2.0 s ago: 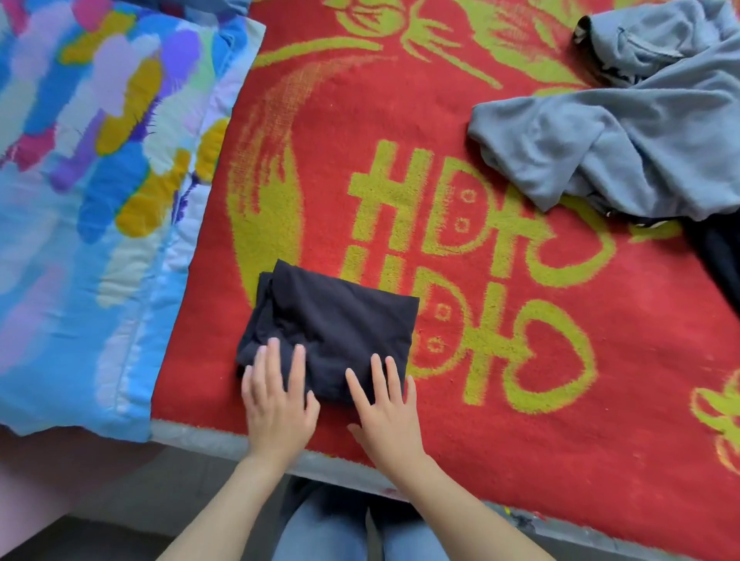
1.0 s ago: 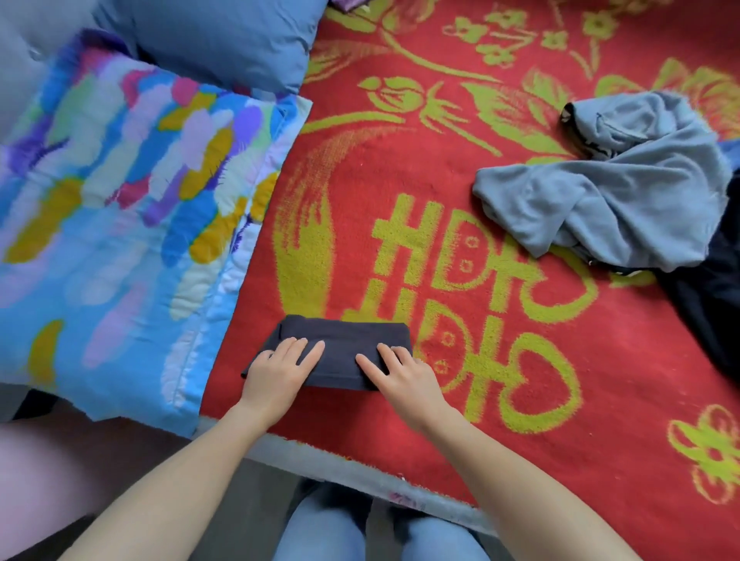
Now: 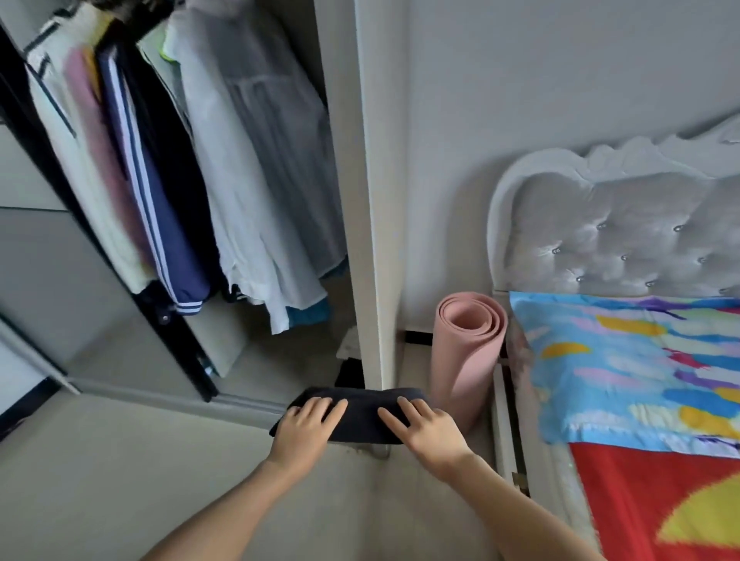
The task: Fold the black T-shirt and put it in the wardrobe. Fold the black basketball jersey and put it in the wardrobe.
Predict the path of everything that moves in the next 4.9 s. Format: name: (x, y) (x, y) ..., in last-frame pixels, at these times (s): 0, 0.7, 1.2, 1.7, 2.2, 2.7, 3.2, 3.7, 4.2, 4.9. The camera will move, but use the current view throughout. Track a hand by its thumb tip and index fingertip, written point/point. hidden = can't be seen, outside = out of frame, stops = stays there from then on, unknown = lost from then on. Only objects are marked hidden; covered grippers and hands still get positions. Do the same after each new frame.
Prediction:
folded black T-shirt: (356, 414) (220, 390) (283, 368) (343, 367) (329, 346) (329, 346) hidden hidden hidden hidden
left hand: (311, 437)/(334, 423) (189, 434)/(219, 406) (268, 385)/(278, 386) (335, 397)/(345, 382) (320, 389)/(331, 375) (312, 335)/(326, 322) (327, 293)/(346, 281) (410, 509)/(447, 498) unknown
right hand: (440, 492)/(400, 443) (279, 409)/(256, 388) (320, 394)/(307, 375) (369, 390)/(372, 383) (348, 388)/(350, 376) (338, 352)/(339, 342) (371, 353)/(384, 329) outside unknown

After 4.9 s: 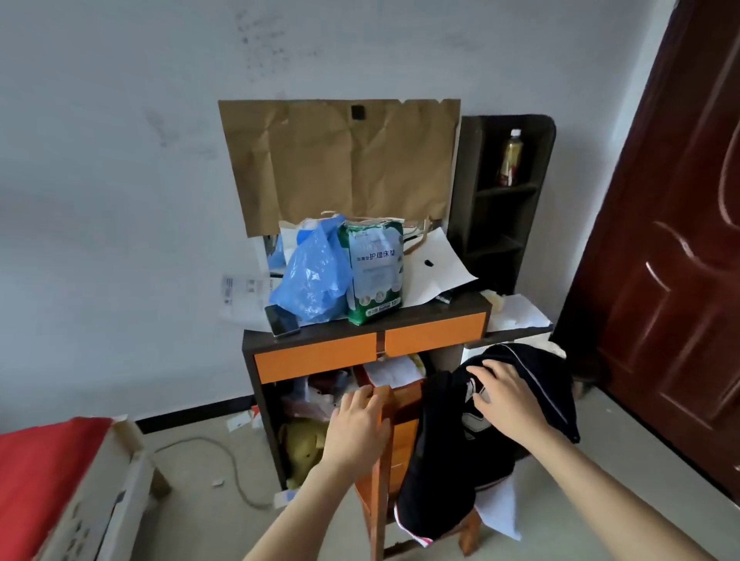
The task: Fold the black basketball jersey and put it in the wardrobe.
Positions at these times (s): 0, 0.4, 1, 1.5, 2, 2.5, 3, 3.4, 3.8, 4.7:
black number 23 basketball jersey: (476, 434) (476, 434) (476, 430) (459, 393) (278, 502) outside hidden hidden hidden hidden
left hand: (384, 412)/(386, 381) (410, 393)/(403, 368) (418, 390)/(399, 374) (468, 409)/(435, 368) outside/(210, 557) unknown
right hand: (473, 388)/(466, 360) (456, 383)/(440, 356) (462, 377)/(446, 370) (475, 278)/(466, 265) (277, 354)/(267, 346) outside unknown

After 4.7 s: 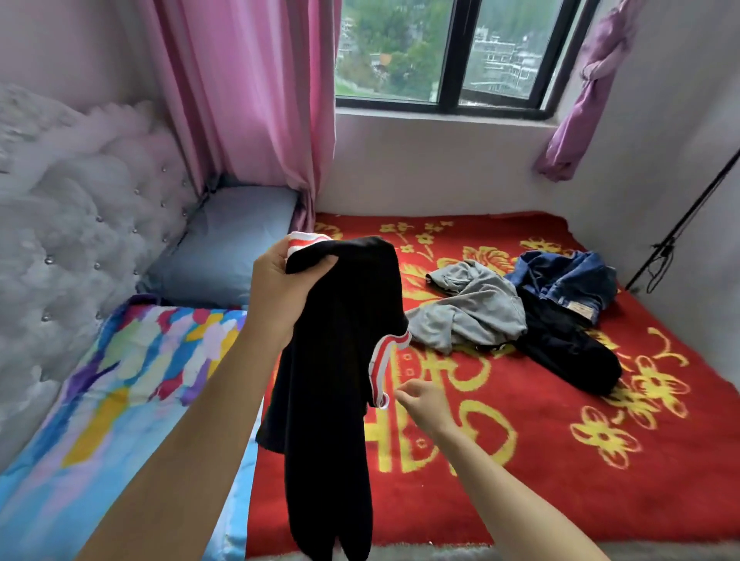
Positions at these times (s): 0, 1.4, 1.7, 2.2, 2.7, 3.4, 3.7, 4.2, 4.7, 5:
black number 23 basketball jersey: (333, 376) (376, 400) (383, 432) (299, 417) (270, 382) (341, 383) (369, 376) (440, 446) outside (423, 505)
left hand: (333, 255)/(336, 243) (333, 393)/(298, 343) (398, 357)/(374, 337) (303, 305)/(300, 311) (256, 213)/(284, 201) (220, 273)/(226, 268) (232, 241)/(236, 252) (193, 378)/(161, 358) (284, 422)/(254, 416) (310, 351)/(282, 362)
right hand: (395, 391)/(393, 397) (397, 308)/(389, 289) (358, 313)/(359, 303) (370, 337)/(359, 313) (324, 364)/(318, 353) (474, 276)/(477, 277) (530, 272)/(533, 286) (736, 336)/(732, 358) (662, 374)/(716, 396) (530, 343)/(568, 351)

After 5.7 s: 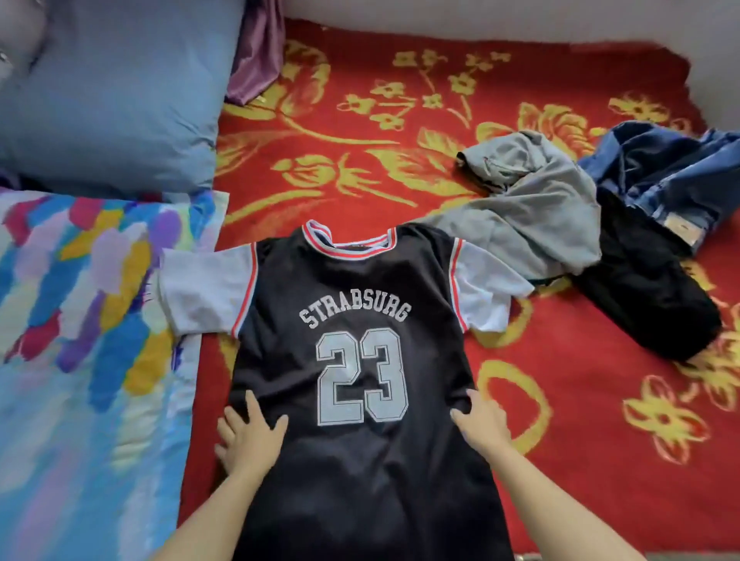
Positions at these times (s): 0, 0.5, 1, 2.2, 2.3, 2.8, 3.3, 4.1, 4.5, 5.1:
black number 23 basketball jersey: (361, 387) (355, 379) (361, 420) (359, 401) (359, 401) (359, 376) (343, 383) (365, 377) (368, 389) (366, 397)
left hand: (282, 411)/(244, 392) (221, 550)/(187, 534) outside (264, 305)/(255, 282) (273, 298)/(263, 274) (262, 261)/(262, 257) (399, 381)/(396, 345) (414, 328)/(408, 325) (405, 307)/(384, 299) (399, 331)/(383, 316)
right hand: (456, 410)/(468, 390) (485, 535)/(514, 508) outside (457, 302)/(460, 287) (455, 293)/(456, 276) (507, 269)/(509, 276) (509, 314)/(525, 321) (433, 335)/(436, 330) (451, 387)/(454, 353) (446, 375)/(442, 339)

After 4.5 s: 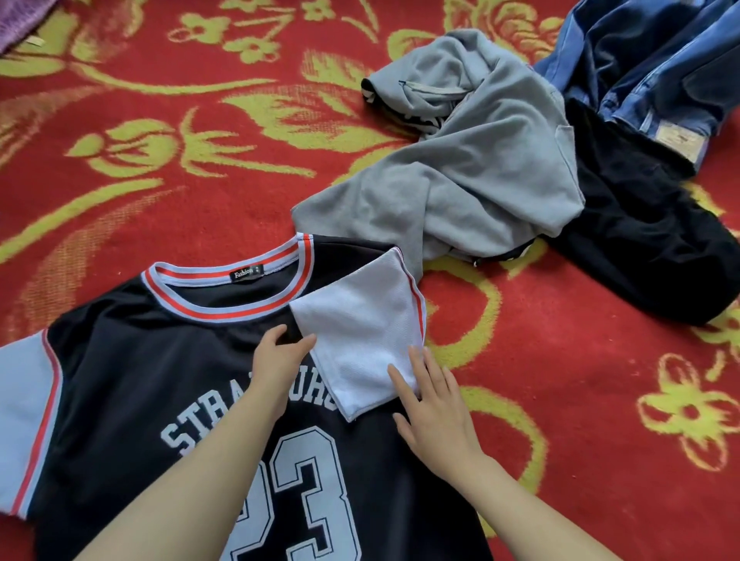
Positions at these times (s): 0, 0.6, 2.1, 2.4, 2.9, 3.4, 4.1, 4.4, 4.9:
black number 23 basketball jersey: (289, 457) (287, 470) (248, 517) (200, 560) (255, 528) (260, 520) (253, 526) (247, 521) (247, 521)
left hand: (313, 333)/(286, 321) (313, 369)/(289, 346) outside outside (136, 497)/(132, 454) (109, 447)/(116, 406) (90, 432)/(90, 409) (140, 439)/(125, 388) (124, 363)/(97, 321)
right hand: (401, 439)/(400, 383) (393, 418)/(380, 365) (294, 424)/(326, 376) (293, 430)/(326, 377) (291, 427)/(324, 378) (229, 435)/(228, 433) (243, 461)/(241, 474) (241, 462)/(264, 410) (347, 310)/(351, 273)

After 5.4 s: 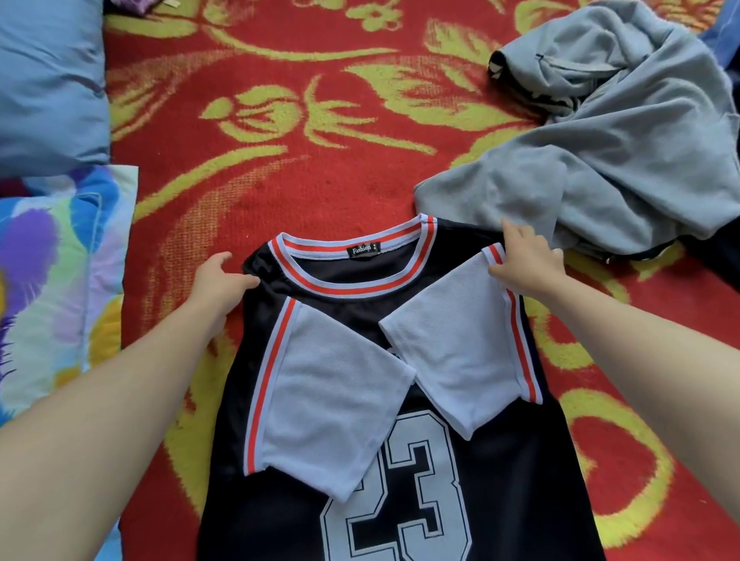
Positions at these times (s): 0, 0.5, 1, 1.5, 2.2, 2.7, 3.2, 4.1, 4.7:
black number 23 basketball jersey: (391, 457) (393, 470) (398, 539) outside (396, 531) (393, 557) outside (387, 518) (384, 530)
left hand: (257, 278)/(230, 252) (217, 263)/(222, 261) (173, 483)/(201, 463) (259, 529)/(275, 484) (206, 364)/(198, 348) outside (219, 465)/(224, 396) outside outside/(237, 502)
right hand: (496, 261)/(503, 225) (538, 258)/(539, 252) (622, 448)/(611, 431) (562, 494)/(553, 479) (553, 309)/(550, 289) (626, 529)/(611, 499) (546, 402)/(528, 356) outside (572, 495)/(582, 457)

